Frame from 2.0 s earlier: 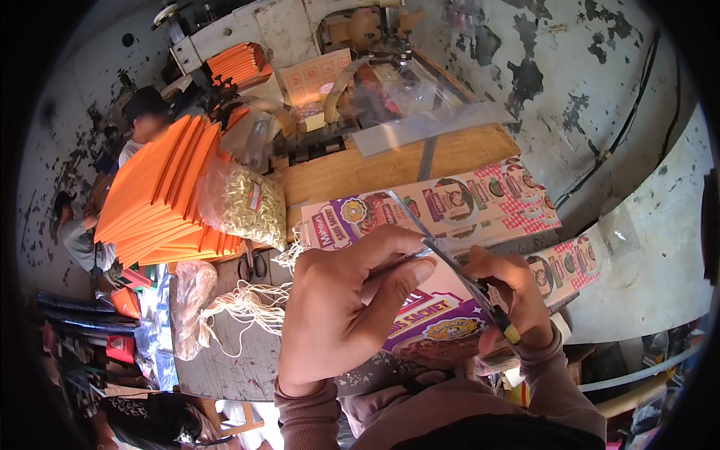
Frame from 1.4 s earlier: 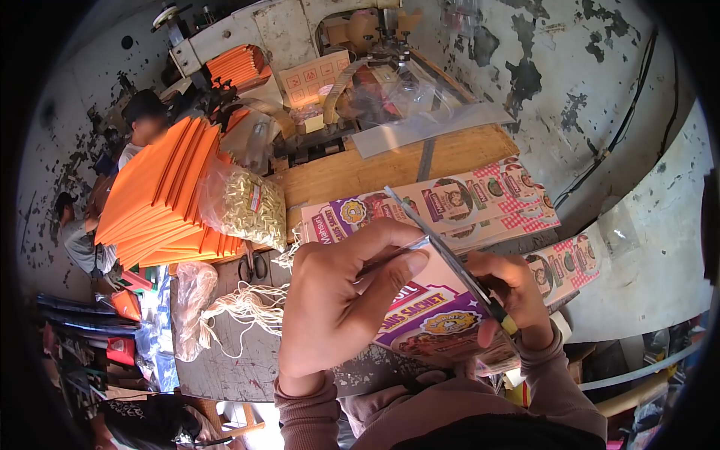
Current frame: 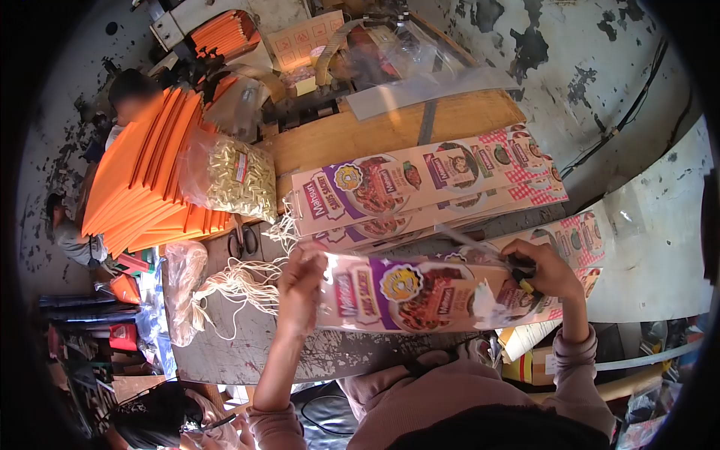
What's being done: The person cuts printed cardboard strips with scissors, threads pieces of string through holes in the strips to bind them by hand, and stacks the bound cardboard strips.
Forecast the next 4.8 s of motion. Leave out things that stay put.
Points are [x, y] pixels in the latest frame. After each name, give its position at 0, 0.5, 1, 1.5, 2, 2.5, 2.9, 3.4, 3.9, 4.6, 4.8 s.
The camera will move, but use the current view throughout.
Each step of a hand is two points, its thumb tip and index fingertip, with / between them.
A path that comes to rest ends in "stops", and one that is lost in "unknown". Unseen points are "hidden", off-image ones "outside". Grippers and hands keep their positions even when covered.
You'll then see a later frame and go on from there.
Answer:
large scissors with black and yellow handles: [495, 255] [495, 287] [478, 329] [456, 296] [475, 277] [487, 224] [417, 264] [422, 242] [354, 312] [343, 312] [341, 310]
pink printed cardboard strip: [439, 295] [446, 334] [446, 334] [504, 277] [510, 281] [486, 269] [495, 270] stops
left hand: [323, 259]/[324, 250] [390, 274]/[387, 261] [397, 284]/[388, 260] [408, 306]/[391, 278] [413, 332]/[411, 313] [391, 286]/[391, 281] [370, 292]/[370, 283] outside outside [276, 278]/[267, 269] [270, 280]/[262, 274]
right hand: [510, 286]/[509, 257] [522, 298]/[504, 282] [505, 334]/[485, 314] [481, 324]/[467, 303] [485, 319]/[484, 291] [486, 238]/[485, 206] [449, 274]/[429, 261] [459, 253]/[440, 232] [375, 337]/[362, 309] [362, 342]/[361, 331] [356, 351]/[360, 331]

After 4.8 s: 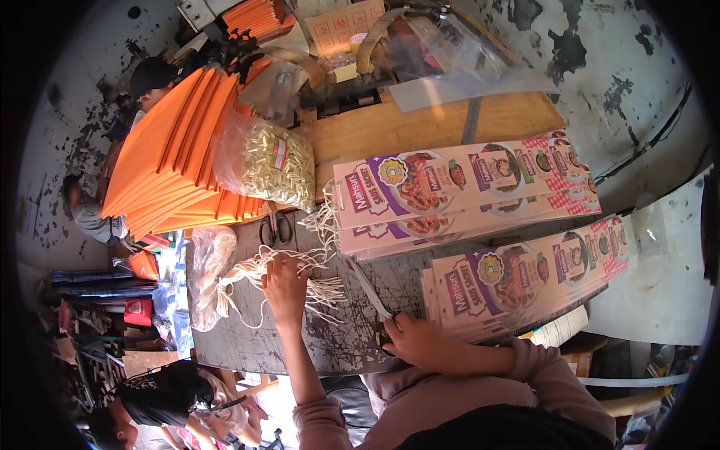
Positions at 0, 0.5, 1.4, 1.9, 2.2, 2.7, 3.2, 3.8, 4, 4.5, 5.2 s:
pink printed cardboard strip: [532, 271] [532, 271] [532, 271] [532, 271] [532, 271] [517, 280] stops
bundle of white strings: [276, 276] [329, 293] [311, 278] [285, 287] stops
piece of white string: hidden [447, 307] [464, 267] [499, 246] [514, 236] [447, 292] [417, 321] [414, 320] [407, 319] [430, 317] [397, 315]
left hand: [304, 271]/[296, 264] [442, 319]/[439, 314] [255, 317]/[247, 309] [409, 326]/[413, 314] [425, 327]/[426, 310] [397, 322]/[405, 315] [395, 329]/[401, 318] [390, 322]/[392, 320] [352, 315]/[354, 317] [341, 290]/[351, 293] [383, 292]/[384, 281]
right hand: [388, 349]/[394, 329] [453, 305]/[435, 297] [598, 237]/[576, 247] [545, 287]/[541, 256] [521, 251]/[511, 231] [459, 297]/[454, 286] [427, 325]/[423, 318] [428, 325]/[438, 312] [449, 322]/[455, 312] [505, 291]/[501, 303] [428, 294]/[428, 287]

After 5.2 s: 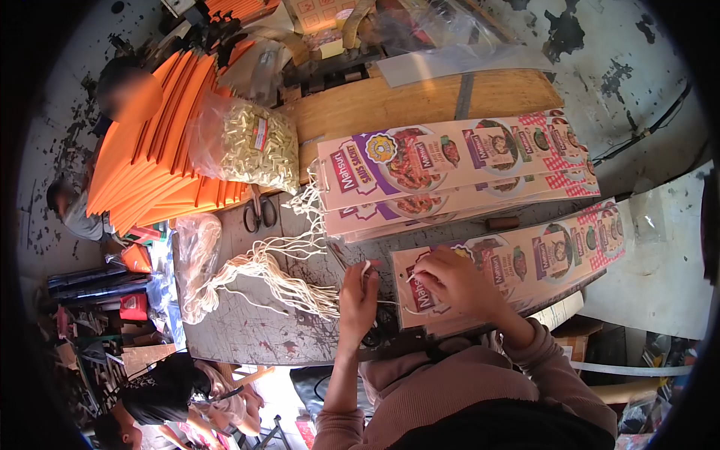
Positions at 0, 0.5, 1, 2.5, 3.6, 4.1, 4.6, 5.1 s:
pink printed cardboard strip: [513, 264] [512, 265] [518, 263] [520, 262] [520, 262] [520, 262] [520, 262] [523, 251]
piece of white string: [388, 301] [392, 272] [371, 289] [393, 295] [378, 278] [374, 278] [374, 281] [340, 277]
left hand: [373, 277]/[374, 265] [389, 280]/[395, 274] [330, 283]/[333, 280] [381, 287]/[404, 282] [375, 281]/[376, 270] [363, 280]/[362, 278] [354, 290]/[350, 284] [285, 282]/[274, 281]
right hand: [421, 279]/[420, 271] [407, 283]/[410, 276] [412, 278]/[412, 255] [415, 293]/[414, 286] [389, 285]/[389, 277] [391, 285]/[386, 279] [394, 284]/[395, 260] [490, 209]/[503, 206]

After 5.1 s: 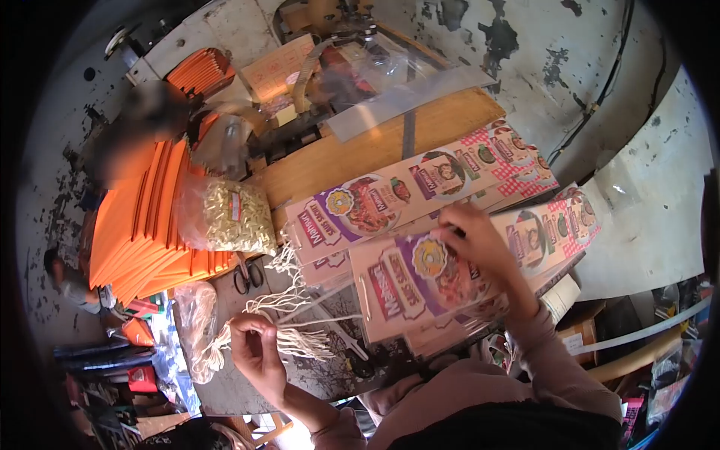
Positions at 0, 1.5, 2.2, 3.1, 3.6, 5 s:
pink printed cardboard strip: [484, 261] [416, 207] stops
pink printed cardboard strip: [501, 298] [501, 298] [501, 298] [501, 298] [501, 298] [493, 268]
bundle of white strings: [276, 335] [253, 328] [260, 324] [309, 327] [294, 334] [270, 333]
piece of white string: [315, 315] [286, 257] hidden hidden hidden hidden
piece of white string: hidden hidden hidden [353, 299] [347, 330] [516, 288]
left hand: [271, 325]/[262, 325] [294, 320]/[291, 313] [308, 320]/[307, 312] [268, 338]/[258, 321] [235, 337]/[230, 328] [411, 342]/[405, 347]
right hand: [435, 234]/[448, 227] [424, 298]/[421, 291] [431, 300]/[429, 293] [382, 320]/[387, 311] [390, 337]/[388, 331] [611, 244]/[607, 241]

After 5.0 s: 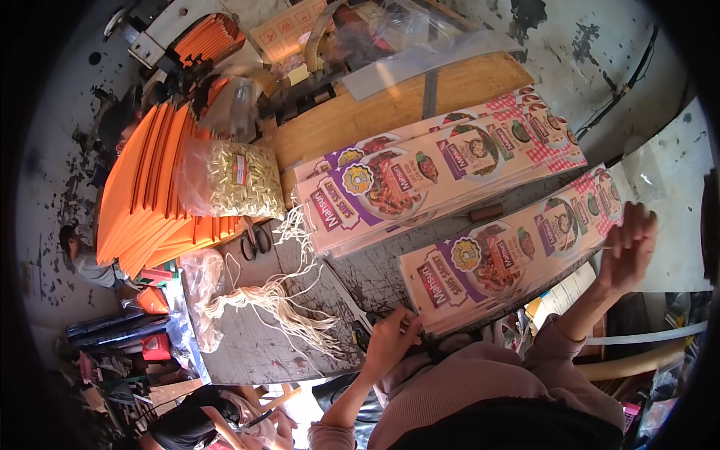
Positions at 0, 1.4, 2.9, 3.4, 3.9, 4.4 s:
piece of white string: [540, 272] [418, 313] [419, 313] [413, 312] [506, 271] [429, 299]
left hand: [422, 319]/[415, 323] [408, 314]/[417, 309] [411, 317]/[419, 308] [409, 317]/[417, 310] [419, 325]/[422, 318] [408, 315]/[407, 305]
right hand: [645, 241]/[641, 235] [423, 318]/[427, 311] [425, 320]/[429, 309] [427, 324]/[428, 313] [427, 332]/[424, 318] [435, 304]/[436, 295]

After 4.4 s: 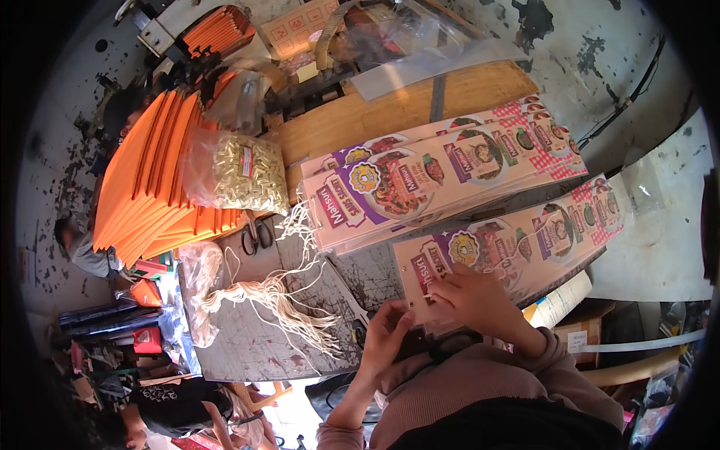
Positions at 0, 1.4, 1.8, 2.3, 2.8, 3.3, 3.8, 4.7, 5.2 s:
piece of white string: [433, 298] [446, 300] [422, 321] [478, 261] [439, 285] [417, 312] [414, 314] [503, 272] [500, 278]
right hand: [438, 303]/[440, 294] [448, 315]/[444, 296] [423, 333]/[421, 314] [460, 239]/[463, 223] [452, 286]/[442, 268] [430, 316]/[426, 306] [424, 321]/[425, 308] [416, 325]/[420, 316] [412, 330]/[416, 313]

